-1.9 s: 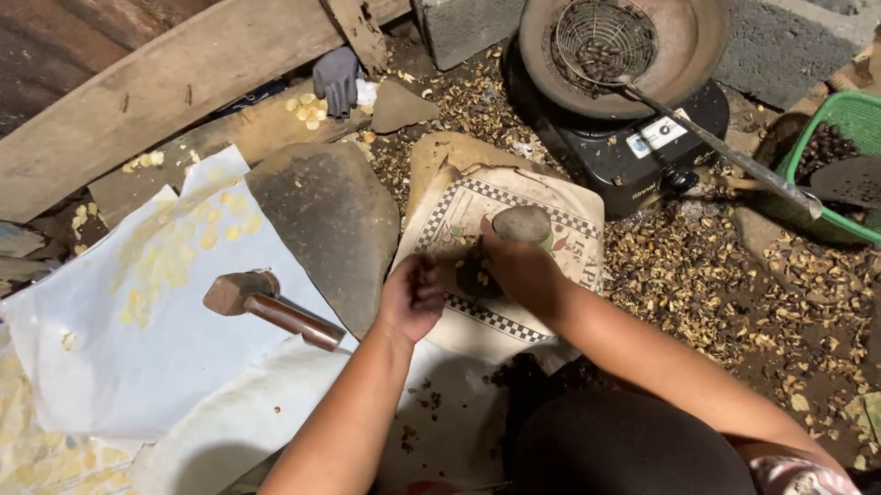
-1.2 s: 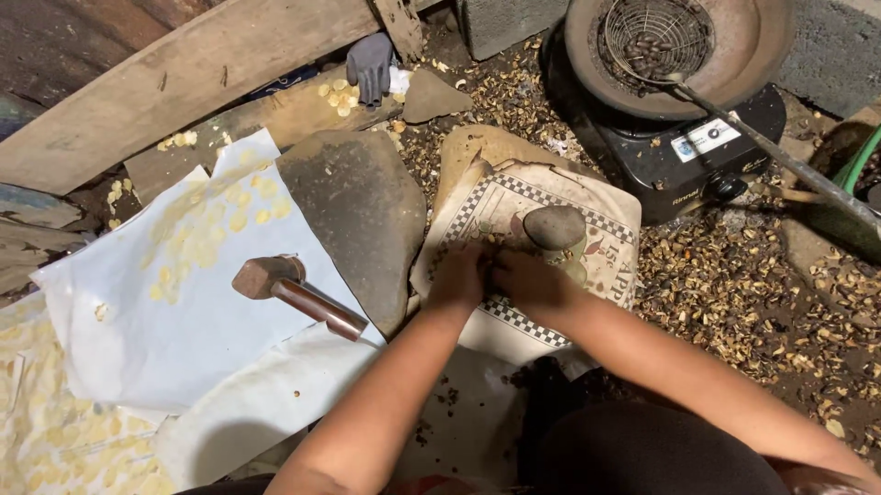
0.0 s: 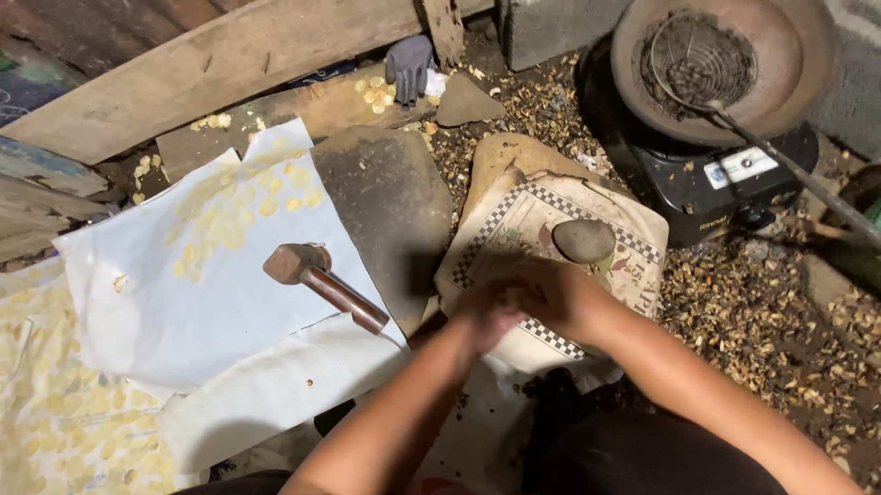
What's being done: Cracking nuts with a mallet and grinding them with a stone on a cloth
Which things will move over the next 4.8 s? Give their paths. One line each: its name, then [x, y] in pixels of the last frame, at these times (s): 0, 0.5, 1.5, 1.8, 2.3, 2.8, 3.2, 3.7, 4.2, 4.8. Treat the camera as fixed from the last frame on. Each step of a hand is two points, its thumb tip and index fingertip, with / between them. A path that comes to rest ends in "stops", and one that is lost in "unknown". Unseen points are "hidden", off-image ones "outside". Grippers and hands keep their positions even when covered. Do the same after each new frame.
metal mallet: [317, 276] [317, 276] [314, 187] [309, 186] [219, 159] [262, 200] [266, 211] [180, 171] [244, 203] [127, 182]
left hand: [526, 286]/[528, 293] [213, 161]/[244, 150] [301, 212]/[298, 205] [269, 227]/[269, 223] [284, 218]/[276, 214] [250, 226]/[241, 210] [244, 240]/[241, 236] [249, 225]/[232, 210] [233, 257]/[226, 249] [241, 235]/[236, 233]
right hand: [518, 288]/[507, 273] [367, 256]/[363, 244] [295, 203]/[325, 208] [306, 204]/[341, 192] [236, 187]/[241, 190] [262, 215]/[294, 209] [275, 227]/[298, 214] [197, 196]/[212, 220] [249, 219]/[272, 211] [147, 206]/[166, 223]

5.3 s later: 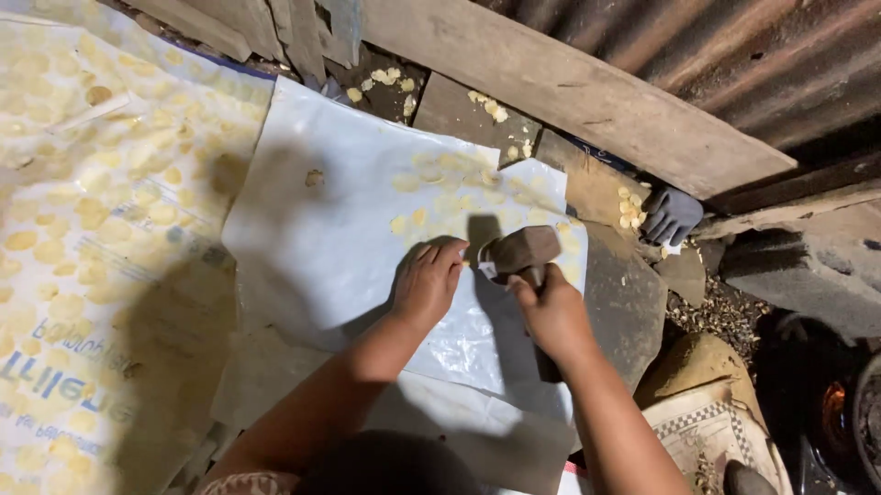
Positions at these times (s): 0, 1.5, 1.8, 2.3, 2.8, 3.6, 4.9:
metal mallet: [526, 261] [473, 241] [485, 239] [455, 246] [467, 235] [557, 354] [552, 348]
pale blue plastic sheet: [406, 247] [406, 247] [406, 247] [406, 247] [406, 247] [439, 238] [687, 378]
left hand: [460, 261]/[464, 247] [427, 268]/[426, 258] [420, 264]/[427, 253] [397, 262]/[396, 231] [408, 263]/[412, 234] [449, 241]/[438, 203] [491, 480]/[499, 466]
right hand: [516, 276]/[536, 284] [469, 264]/[497, 264] [469, 263]/[494, 265] [451, 275]/[477, 265] [459, 261]/[486, 257] [551, 386]/[575, 383] outside

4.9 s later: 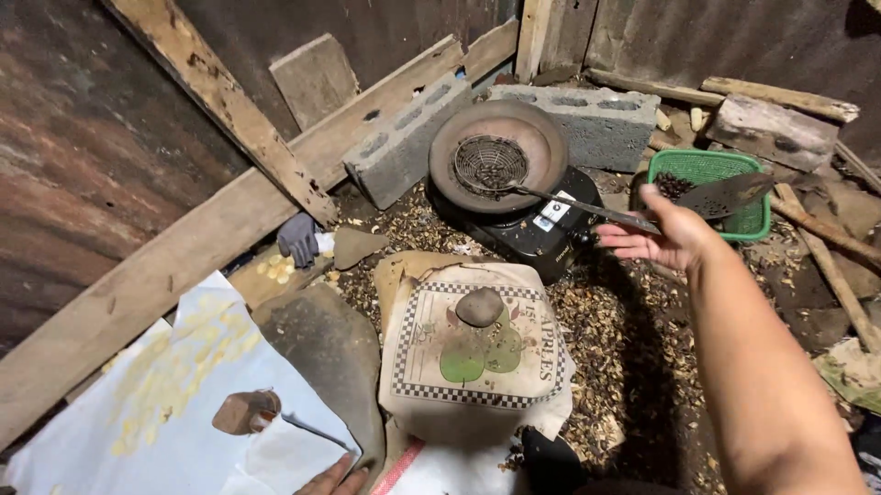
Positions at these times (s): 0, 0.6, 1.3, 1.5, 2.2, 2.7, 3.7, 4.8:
wire skimmer with long metal handle: [544, 195] [533, 184] [576, 295] [653, 221] [759, 290] stops
perforated spatula with wooden handle: [709, 201] [709, 201] [709, 201] [709, 201] [709, 201] [730, 173] [500, 168] [492, 157]
left hand: [355, 494]/[361, 476] [453, 345]/[442, 304] [460, 330]/[425, 300] [446, 330]/[443, 317] [464, 332]/[449, 307] [459, 334]/[442, 304] stops
right hand: [648, 184]/[615, 220] [596, 214]/[589, 208] [630, 322]/[621, 305] [675, 269]/[672, 246] [635, 204]/[624, 231] [636, 243]/[636, 237] [540, 207]/[537, 207] [552, 226]/[549, 208]

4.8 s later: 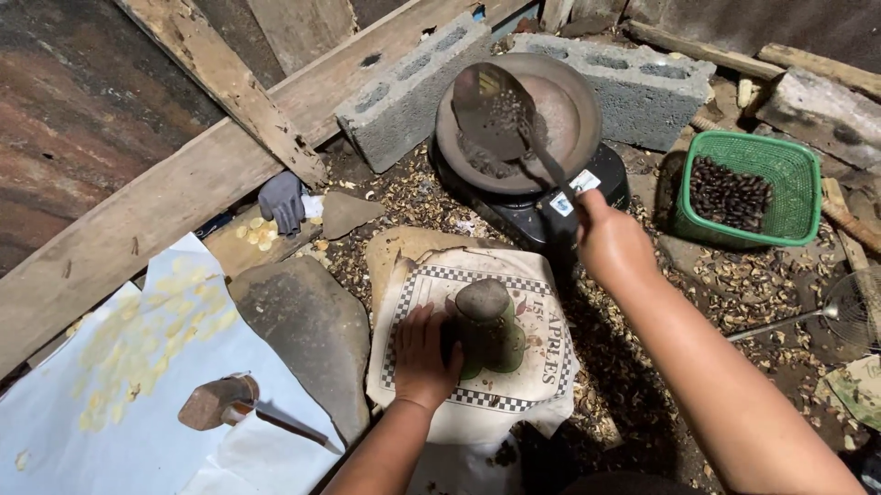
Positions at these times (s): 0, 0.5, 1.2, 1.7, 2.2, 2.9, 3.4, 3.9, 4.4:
round grey stone: [482, 300] [482, 300] [499, 290] [475, 328] [486, 311] [479, 309] [474, 306] [483, 313] [477, 290]
perforated spatula with wooden handle: [520, 131] [557, 117] [487, 156] stops
left hand: [458, 342]/[443, 313] [457, 338]/[441, 309] [450, 329]/[442, 321] [445, 325]/[442, 311] [453, 329]/[444, 318] [436, 321]/[434, 310] [434, 321]/[435, 305] [450, 325]/[444, 316] [435, 318]/[429, 304]
right hand: [587, 229]/[586, 205] [606, 192]/[608, 180] [489, 278]/[483, 266] [458, 349]/[449, 322] [474, 330]/[475, 302] [469, 332]/[467, 302] [461, 327]/[458, 297] [477, 334]/[470, 302] [469, 306]/[468, 278]

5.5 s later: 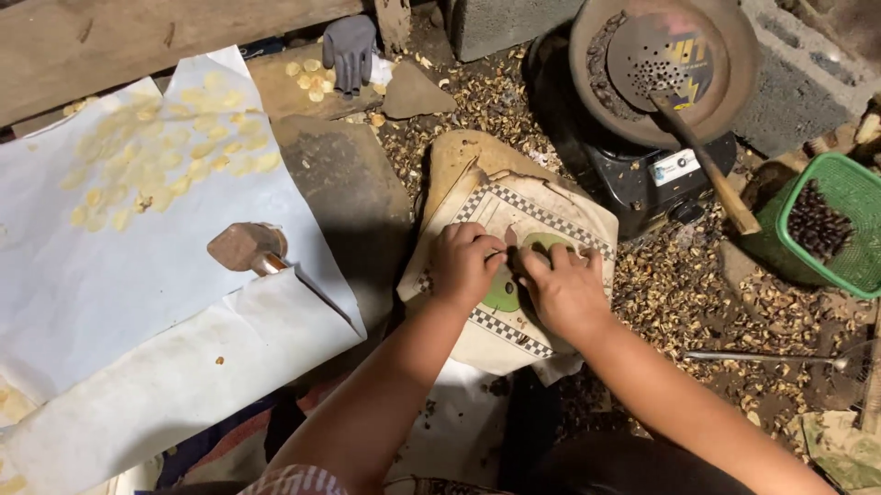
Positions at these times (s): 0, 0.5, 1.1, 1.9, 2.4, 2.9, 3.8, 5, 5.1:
round grey stone: [531, 261] [536, 246] [525, 253] [526, 244] [525, 250] [527, 250] [510, 241] [510, 231] [505, 234]
left hand: [502, 261]/[501, 251] [493, 256]/[499, 239] [499, 264]/[501, 244] [492, 259]/[496, 239] [491, 261]/[495, 241] [494, 262]/[493, 241] [488, 259]/[486, 235] [479, 260]/[478, 245] [478, 260]/[477, 248]
right hand: [525, 284]/[523, 254] [534, 262]/[542, 232] [524, 269]/[528, 235] [526, 255]/[530, 228] [525, 261]/[533, 237] [528, 270]/[534, 237] [509, 259]/[519, 224] [512, 247]/[523, 224] [507, 249]/[516, 225]

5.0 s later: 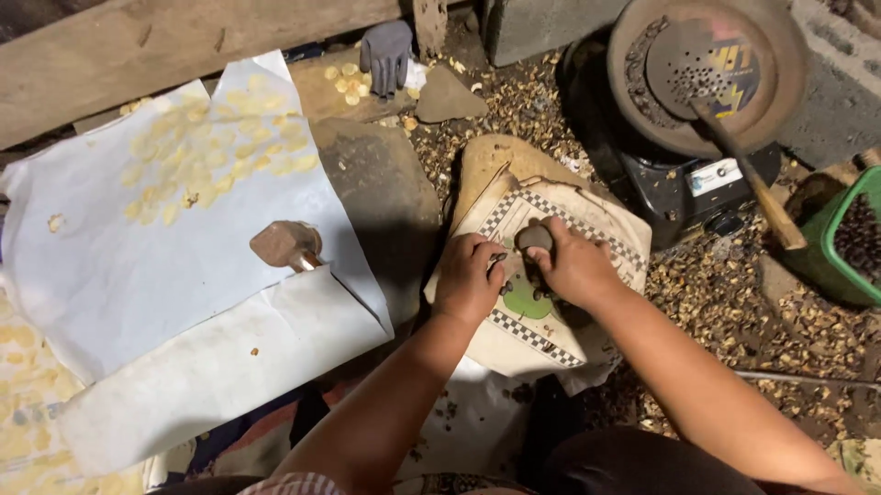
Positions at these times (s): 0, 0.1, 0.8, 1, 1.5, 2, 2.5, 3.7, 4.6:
round grey stone: [534, 239] [529, 242] [527, 241] [529, 243] [511, 247] [526, 246] [595, 257] stops
left hand: [502, 267]/[501, 252] [501, 267]/[500, 255] [498, 264]/[502, 248] [500, 266]/[499, 250] [490, 253]/[495, 232] [484, 256]/[498, 238] [478, 281]/[502, 264] [535, 298]/[531, 295] [534, 326]/[533, 312]
right hand: [536, 255]/[547, 232] [530, 257]/[539, 234] [526, 257]/[533, 222] [526, 259]/[534, 234] [514, 268]/[511, 236] [522, 269]/[524, 240] [577, 299]/[576, 286] [566, 328]/[568, 317] [577, 319]/[571, 322]

